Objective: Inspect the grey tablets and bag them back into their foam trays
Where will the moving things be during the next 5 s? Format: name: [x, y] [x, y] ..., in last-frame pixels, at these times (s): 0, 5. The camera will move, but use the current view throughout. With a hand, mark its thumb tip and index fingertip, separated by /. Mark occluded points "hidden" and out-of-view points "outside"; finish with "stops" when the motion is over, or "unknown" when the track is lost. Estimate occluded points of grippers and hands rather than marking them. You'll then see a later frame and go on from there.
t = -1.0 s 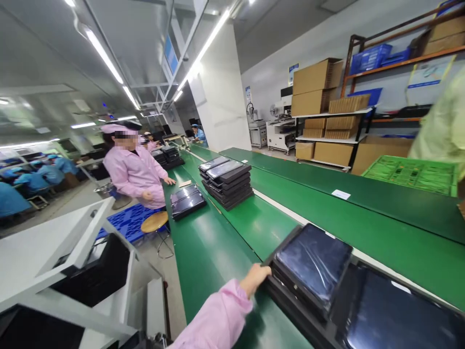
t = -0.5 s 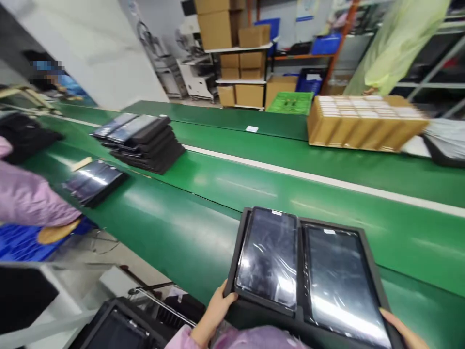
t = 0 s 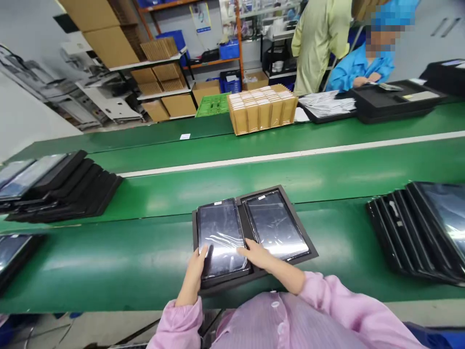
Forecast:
grey tablet on foam pad: [221, 238] outside
right hand: [237, 247]/[240, 243] outside

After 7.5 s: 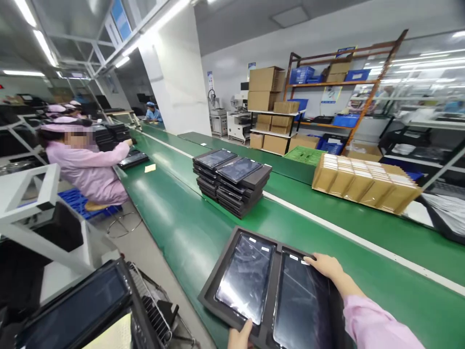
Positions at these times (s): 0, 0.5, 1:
black two-slot foam tray: [275, 291] [325, 302] [312, 304]
bagged grey tablet: [246, 274] [325, 264] [321, 273]
bagged grey tablet: [304, 305] outside outside
left hand: [256, 317]/[252, 321] [287, 261]/[283, 262] unknown
right hand: [306, 257]/[311, 262] outside outside

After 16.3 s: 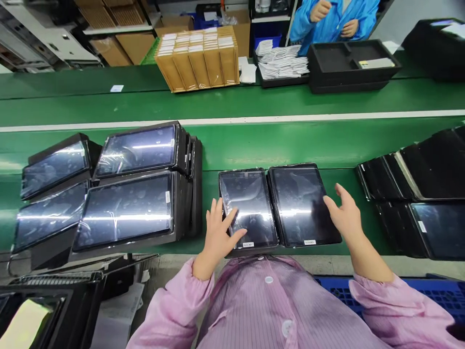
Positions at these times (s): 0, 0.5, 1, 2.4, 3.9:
grey tablet: [248, 208] [246, 211] [242, 199] [244, 209] [263, 187]
clear plastic bag: [248, 208] [246, 211] [239, 239] [243, 186] [263, 187]
clear plastic bag: [304, 205] [304, 205] [304, 205] [304, 205] [284, 199]
left hand: [242, 224]/[232, 203] [231, 213]/[217, 196] [226, 216]/[223, 222] [224, 184]/[221, 179] [278, 237]/[284, 234]
right hand: [319, 197]/[326, 184] [255, 167]/[253, 170] [271, 232]/[261, 236] [273, 211]/[266, 215] [314, 196]/[302, 186]

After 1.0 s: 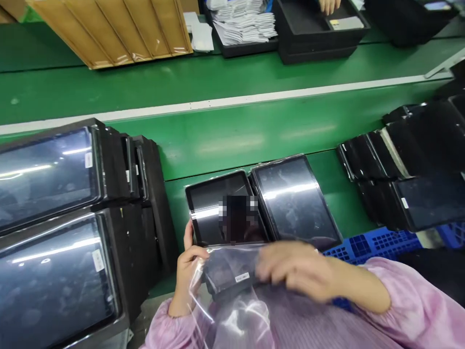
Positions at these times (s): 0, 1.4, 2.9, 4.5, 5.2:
grey tablet: [225, 218] [230, 232] [254, 212] [219, 279] [249, 311]
grey tablet: [296, 204] [296, 204] [296, 204] [279, 223] [238, 229]
clear plastic bag: [232, 291] [224, 207] [254, 212] [219, 279] hidden
clear plastic bag: [296, 204] [296, 204] [275, 205] [277, 220] hidden
left hand: [208, 250]/[206, 256] [197, 204]/[192, 195] [279, 260]/[284, 252] [198, 246]/[195, 243] [209, 299]/[193, 272]
right hand: [278, 287]/[265, 290] [269, 234]/[260, 240] [312, 203]/[297, 191] [304, 202]/[295, 189] [273, 284]/[269, 246]

